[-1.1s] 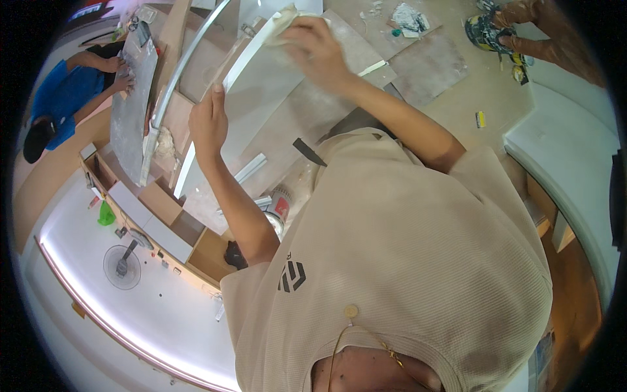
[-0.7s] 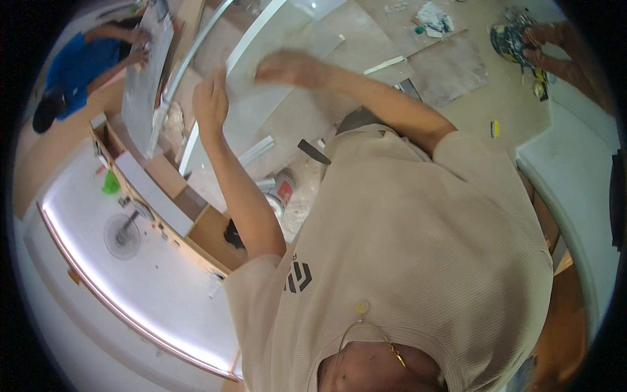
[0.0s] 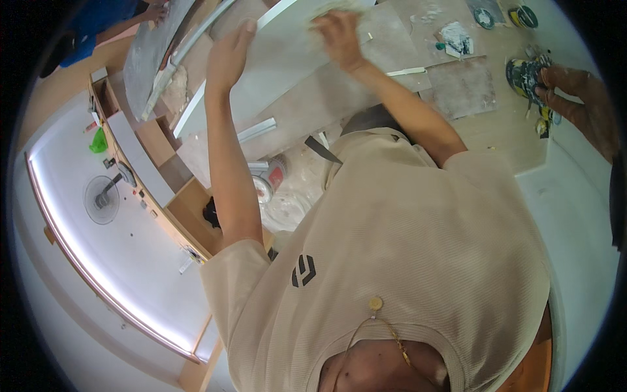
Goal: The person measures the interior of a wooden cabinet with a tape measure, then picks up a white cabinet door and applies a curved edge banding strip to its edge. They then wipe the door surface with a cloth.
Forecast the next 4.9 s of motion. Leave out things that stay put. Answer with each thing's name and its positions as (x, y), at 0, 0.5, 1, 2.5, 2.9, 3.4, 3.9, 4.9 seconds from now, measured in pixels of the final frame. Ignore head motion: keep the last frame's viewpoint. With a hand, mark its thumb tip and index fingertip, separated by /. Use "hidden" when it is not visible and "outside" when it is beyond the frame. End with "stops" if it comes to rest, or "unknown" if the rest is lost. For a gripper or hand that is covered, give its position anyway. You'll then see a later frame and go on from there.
white cabinet door with hinges: (274, 64) (292, 83) (312, 110) (314, 113) (298, 119) (296, 133) stops
crumpled off-white cloth: (328, 22) (437, 51) (398, 64) (399, 72) (379, 68) (344, 107) (257, 137) (290, 101)
left hand: (254, 26)/(251, 31) (290, 92)/(275, 67) (322, 150)/(324, 123) (325, 141)/(329, 128) (328, 141)/(314, 133) (289, 169)/(294, 159) (286, 154)/(295, 153) (295, 155)/(294, 154)
right hand: (317, 31)/(311, 22) (438, 32)/(436, 22) (386, 69)/(382, 69) (405, 87)/(401, 86) (369, 76)/(365, 74) (349, 116)/(342, 115) (244, 148)/(242, 152) (282, 100)/(280, 106)

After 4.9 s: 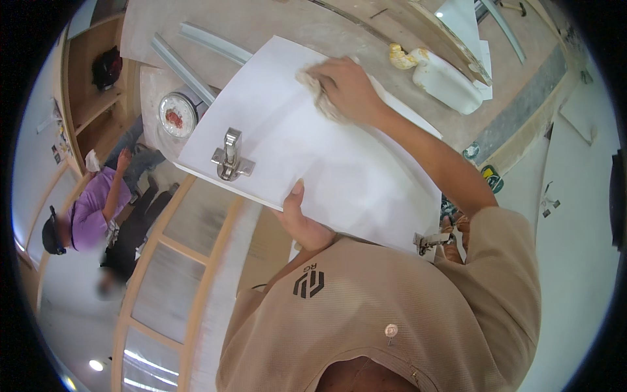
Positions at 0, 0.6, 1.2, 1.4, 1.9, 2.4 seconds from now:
white cabinet door with hinges: (318, 147) (313, 146) (318, 154) (330, 142) stops
crumpled off-white cloth: (328, 90) (310, 52) (298, 86) (344, 166) (360, 181) (410, 188)
left hand: (299, 187)/(284, 161) (297, 190)/(277, 165) (254, 198)/(258, 164) (266, 190)/(286, 154) (274, 184)/(287, 157) (272, 186)/(265, 161)
right hand: (323, 79)/(312, 78) (295, 50)/(279, 45) (271, 88)/(251, 83) (334, 190)/(318, 190) (351, 197)/(340, 193) (405, 184)/(397, 176)

